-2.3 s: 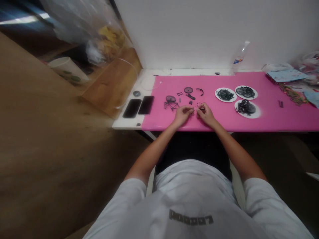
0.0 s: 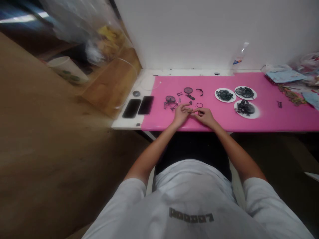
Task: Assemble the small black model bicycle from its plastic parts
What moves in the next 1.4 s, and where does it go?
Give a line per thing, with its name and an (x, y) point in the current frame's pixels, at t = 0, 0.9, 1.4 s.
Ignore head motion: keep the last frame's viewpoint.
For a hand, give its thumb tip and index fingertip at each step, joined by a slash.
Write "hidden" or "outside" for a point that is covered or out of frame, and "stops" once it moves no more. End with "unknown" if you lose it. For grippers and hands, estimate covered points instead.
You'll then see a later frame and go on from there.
left hand: (193, 109)/(190, 105) (178, 106)/(171, 109) (175, 104)/(170, 108)

